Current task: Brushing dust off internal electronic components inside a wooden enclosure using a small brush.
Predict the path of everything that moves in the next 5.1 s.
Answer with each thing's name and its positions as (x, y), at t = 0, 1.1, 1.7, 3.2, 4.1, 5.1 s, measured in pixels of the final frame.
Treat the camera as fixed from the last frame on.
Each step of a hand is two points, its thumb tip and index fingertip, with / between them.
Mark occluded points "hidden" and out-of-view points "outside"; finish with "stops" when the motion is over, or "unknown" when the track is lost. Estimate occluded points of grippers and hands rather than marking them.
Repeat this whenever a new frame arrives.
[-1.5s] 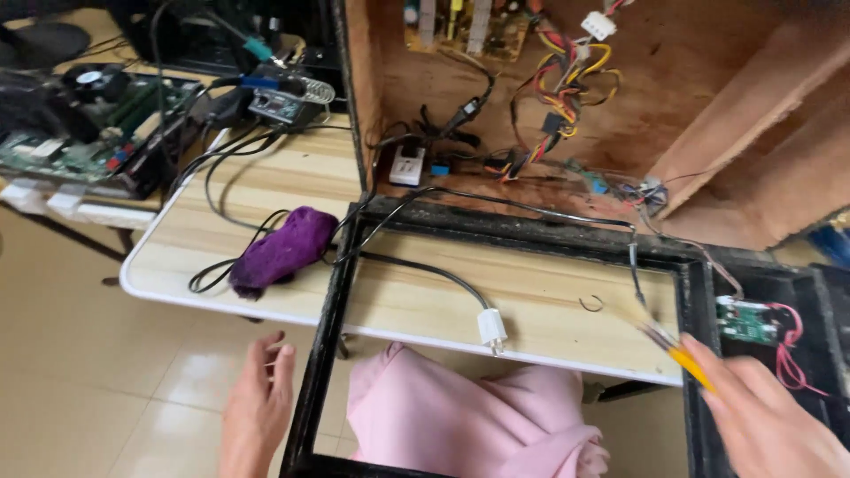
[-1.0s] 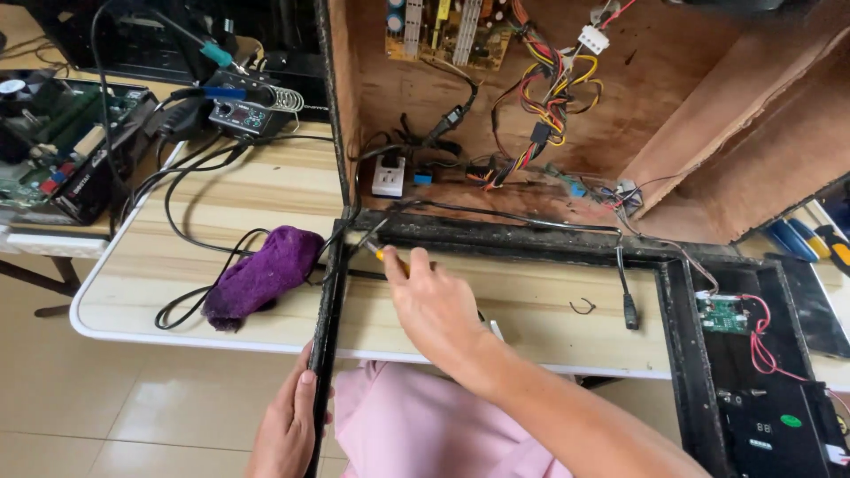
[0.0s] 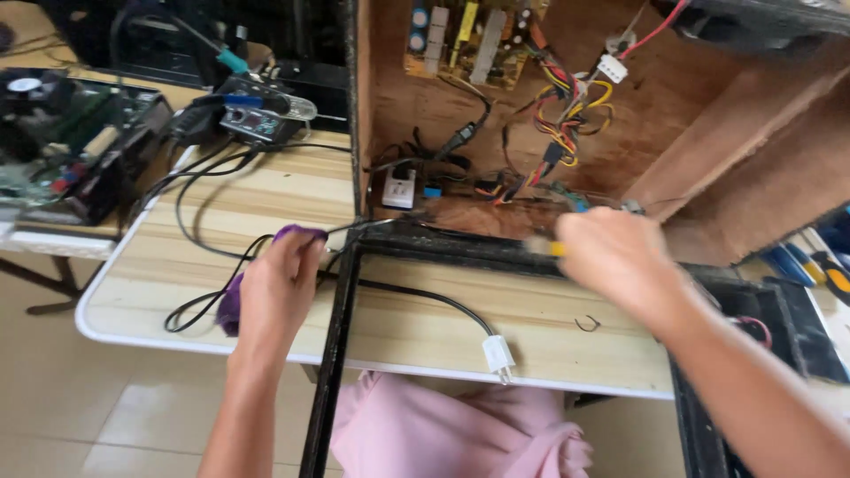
small yellow-handled paintbrush: (558, 248) (367, 220) (394, 254) (386, 297) outside (456, 326)
thin black cable: (348, 227) (316, 180) (312, 178) (314, 189) stops
left hand: (319, 245)/(315, 248) (312, 201)/(317, 215) (320, 205)/(325, 211) stops
right hand: (568, 254)/(576, 255) (388, 217)/(397, 221) (414, 279)/(406, 264) (411, 316)/(398, 317) outside (474, 341)/(481, 339)

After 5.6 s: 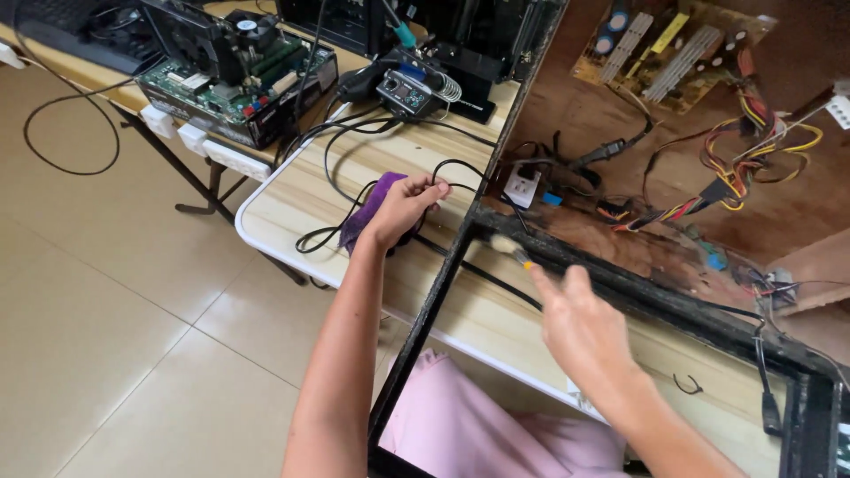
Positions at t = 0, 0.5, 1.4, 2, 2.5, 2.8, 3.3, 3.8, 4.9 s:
small yellow-handled paintbrush: (527, 263) (505, 257) (449, 387) (575, 288) (499, 262) (661, 344) outside hidden outside
left hand: (449, 186)/(450, 186) (451, 191)/(452, 194) (447, 187)/(449, 195) (445, 188)/(445, 195) (442, 190)/(446, 194) (440, 192)/(443, 200) (436, 191)/(439, 195) (437, 191)/(441, 197) (431, 188)/(432, 191)
right hand: (553, 303)/(532, 271) (515, 288)/(506, 284) (481, 403)/(446, 383) (616, 333)/(584, 289) (521, 299)/(513, 279) (670, 389)/(659, 390) outside outside/(789, 471) outside

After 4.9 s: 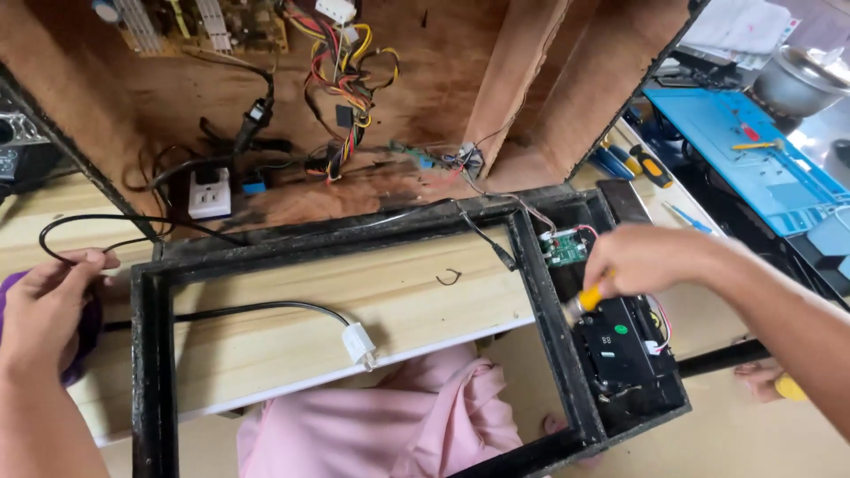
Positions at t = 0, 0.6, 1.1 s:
small yellow-handled paintbrush: (590, 297) (599, 273) (599, 253)
right hand: (609, 280)/(601, 287) (609, 265)/(599, 271) (620, 242)/(601, 255)

